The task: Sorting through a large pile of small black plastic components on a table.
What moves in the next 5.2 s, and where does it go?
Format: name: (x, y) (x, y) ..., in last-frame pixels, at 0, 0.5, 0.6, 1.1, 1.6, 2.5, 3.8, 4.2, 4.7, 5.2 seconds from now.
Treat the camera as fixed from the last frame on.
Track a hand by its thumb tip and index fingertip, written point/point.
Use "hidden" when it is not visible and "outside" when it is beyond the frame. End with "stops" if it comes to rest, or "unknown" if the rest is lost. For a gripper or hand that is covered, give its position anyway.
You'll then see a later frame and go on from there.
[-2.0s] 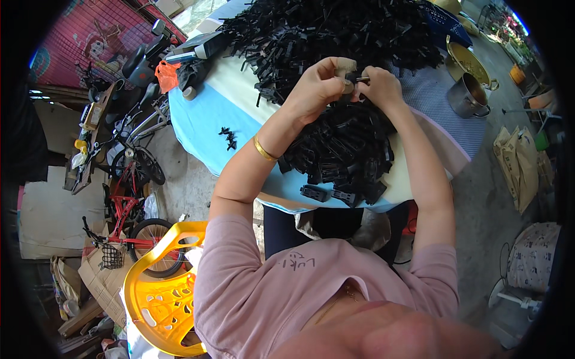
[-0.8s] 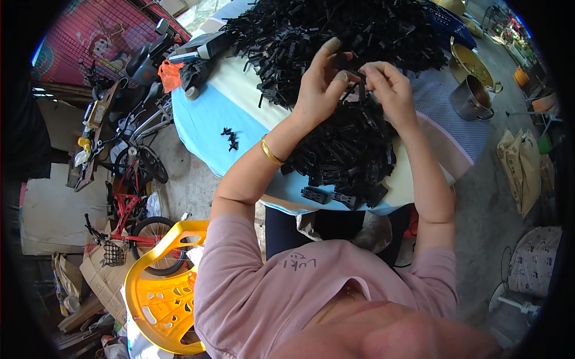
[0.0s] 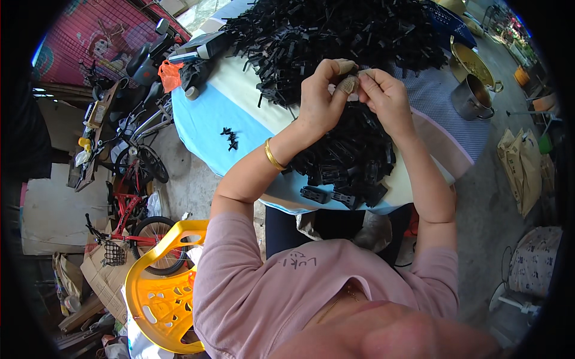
thin metal trimming tool: (356, 78) (353, 80) (364, 78) (363, 75) (369, 75) (377, 76) hidden hidden (368, 81) (383, 81)
black plastic clip: (353, 74) (335, 64) (342, 70) (353, 78) (347, 77) hidden hidden hidden hidden hidden
black plastic clip: hidden hidden hidden hidden hidden (358, 71) (350, 72) (350, 80) (356, 86) (361, 93)
left hand: (350, 82)/(347, 69) (327, 56)/(340, 46) (334, 61)/(347, 51) (361, 89)/(360, 67) (356, 86)/(353, 70) (341, 72)/(341, 65) (354, 84)/(353, 65) (358, 85)/(355, 74) (360, 98)/(360, 60) (358, 93)/(360, 91)
right hand: (361, 74)/(355, 81) (360, 83)/(361, 74) (365, 82)/(365, 73) (365, 77)/(364, 76) (361, 80)/(353, 80) (364, 81)/(368, 70) (364, 79)/(355, 78) (361, 80)/(354, 82) (359, 84)/(362, 73) (368, 87)/(362, 76)

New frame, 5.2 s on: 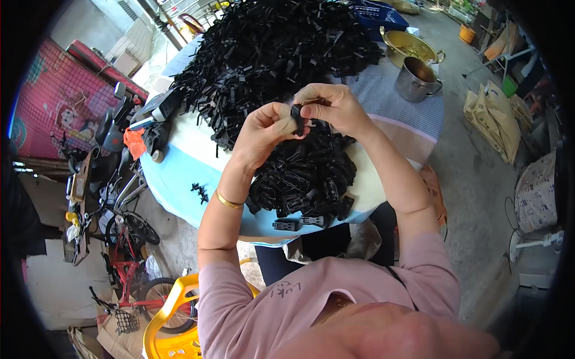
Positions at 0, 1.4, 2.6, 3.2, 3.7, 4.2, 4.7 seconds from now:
thin metal trimming tool: (314, 101) (335, 120) (287, 108) (311, 129) (308, 130) (307, 131) (310, 119)
black plastic clip: hidden hidden (266, 105) (287, 108) (282, 100) stops
left hand: (294, 121)/(296, 118) (301, 152)/(307, 136) (266, 109)/(267, 89) (295, 122)/(290, 88) (291, 113)/(284, 84) (291, 114)/(286, 93) (293, 114)/(278, 86)
right hand: (301, 112)/(294, 103) (316, 82)/(309, 85) (279, 121)/(279, 114) (294, 113)/(295, 112) (300, 101)/(292, 99) (297, 107)/(291, 109) (300, 104)/(296, 103)

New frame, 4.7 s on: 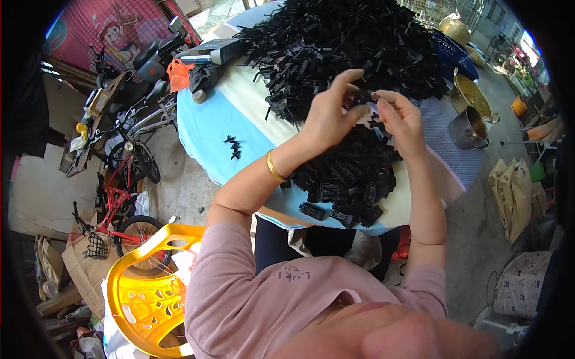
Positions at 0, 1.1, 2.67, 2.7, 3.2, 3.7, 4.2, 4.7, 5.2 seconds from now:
thin metal trimming tool: (377, 122) (370, 107) (376, 108) (378, 106) (382, 138) (384, 137) (386, 137) (384, 137) (391, 114)
black plastic clip: hidden hidden (361, 98) (360, 96) (359, 97) (361, 99) (381, 113) (365, 98) (364, 102)
left hand: (364, 110)/(362, 79) (366, 107)/(367, 92) (359, 103)/(366, 89) (360, 103)/(366, 88) (360, 108)/(362, 90) (367, 109)/(364, 88) (364, 131)/(376, 90) (365, 112)/(362, 104) (366, 112)/(364, 98)
right hand: (375, 105)/(370, 102) (378, 105)/(374, 106) (373, 108)/(369, 93) (375, 107)/(372, 93) (373, 103)/(365, 100) (375, 103)/(369, 102) (392, 106)/(387, 98) (383, 102)/(376, 100) (375, 105)/(370, 110)

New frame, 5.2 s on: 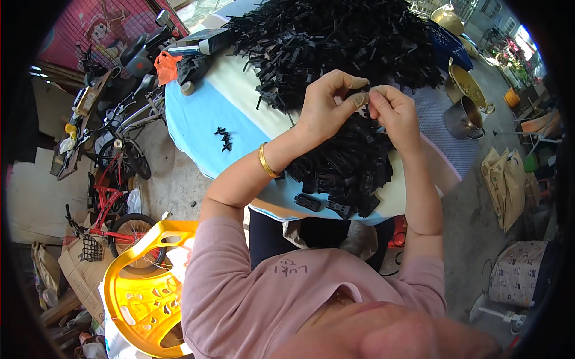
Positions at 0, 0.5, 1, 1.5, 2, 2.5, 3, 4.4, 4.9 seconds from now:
thin metal trimming tool: (387, 102) (391, 84) (384, 84) (387, 127) (380, 88) (381, 90) (383, 92) hidden (382, 128)
black plastic clip: hidden hidden (362, 81) (365, 105) (359, 85) (356, 86) (344, 73) (352, 90) (355, 92)
left hand: (362, 100)/(360, 85) (358, 136)/(365, 120) (351, 84)/(352, 79) (349, 94)/(363, 98) (355, 96)/(356, 89) (355, 94)/(358, 79) (343, 69)/(347, 51) (361, 101)/(358, 84) (364, 103)/(362, 84)
right hand: (371, 93)/(366, 98) (387, 88)/(386, 78) (379, 85)/(379, 82) (379, 102)/(372, 101) (373, 89)/(369, 83) (368, 93)/(362, 94) (374, 93)/(376, 84) (369, 99)/(364, 98) (381, 89)/(374, 90)

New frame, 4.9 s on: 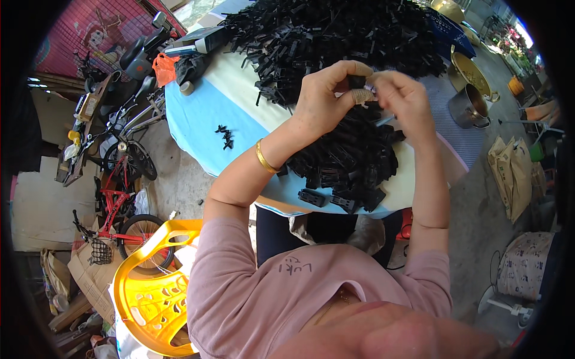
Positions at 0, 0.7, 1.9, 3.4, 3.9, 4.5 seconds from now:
thin metal trimming tool: (386, 119) (402, 76) hidden (375, 77) (378, 75) (380, 74)
black plastic clip: hidden (391, 69) (351, 73) (360, 77) (356, 80) hidden
left hand: (366, 95)/(363, 75) (355, 72)/(357, 63) (356, 86)/(356, 65) (361, 93)/(361, 83) (357, 88)/(359, 72) (367, 135)/(376, 120)
right hand: (383, 79)/(376, 80) (390, 78)/(396, 68) (367, 80)/(357, 76) (377, 82)/(373, 77) (370, 83)/(366, 87) (379, 76)/(382, 73)

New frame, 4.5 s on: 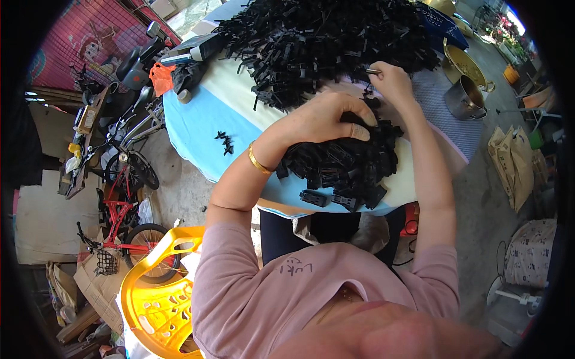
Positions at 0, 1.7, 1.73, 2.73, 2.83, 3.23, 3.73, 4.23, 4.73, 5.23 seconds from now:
thin metal trimming tool: (374, 72) (361, 77) (362, 80) (382, 113) (383, 112) (387, 111) (391, 109) (369, 79) (365, 79) (368, 83)
black plastic clip: hidden (346, 82) (350, 85) (353, 73) (352, 73) (351, 79) (359, 105) hidden hidden hidden
left hand: (364, 133)/(371, 118) (356, 92)/(350, 56) (357, 95)/(350, 56) (355, 84)/(350, 78) (352, 83)/(349, 69) (350, 87)/(351, 71) (345, 109)/(351, 92) (316, 77)/(323, 62) (303, 64)/(315, 45) (342, 78)/(344, 67)
right hand: (373, 74)/(376, 71) (354, 87)/(355, 77) (351, 92)/(354, 77) (372, 78)/(366, 75) (366, 81)/(360, 81) (364, 82)/(360, 86) (390, 68)/(380, 69) (364, 78)/(362, 78) (363, 80)/(363, 74) (363, 87)/(361, 76)

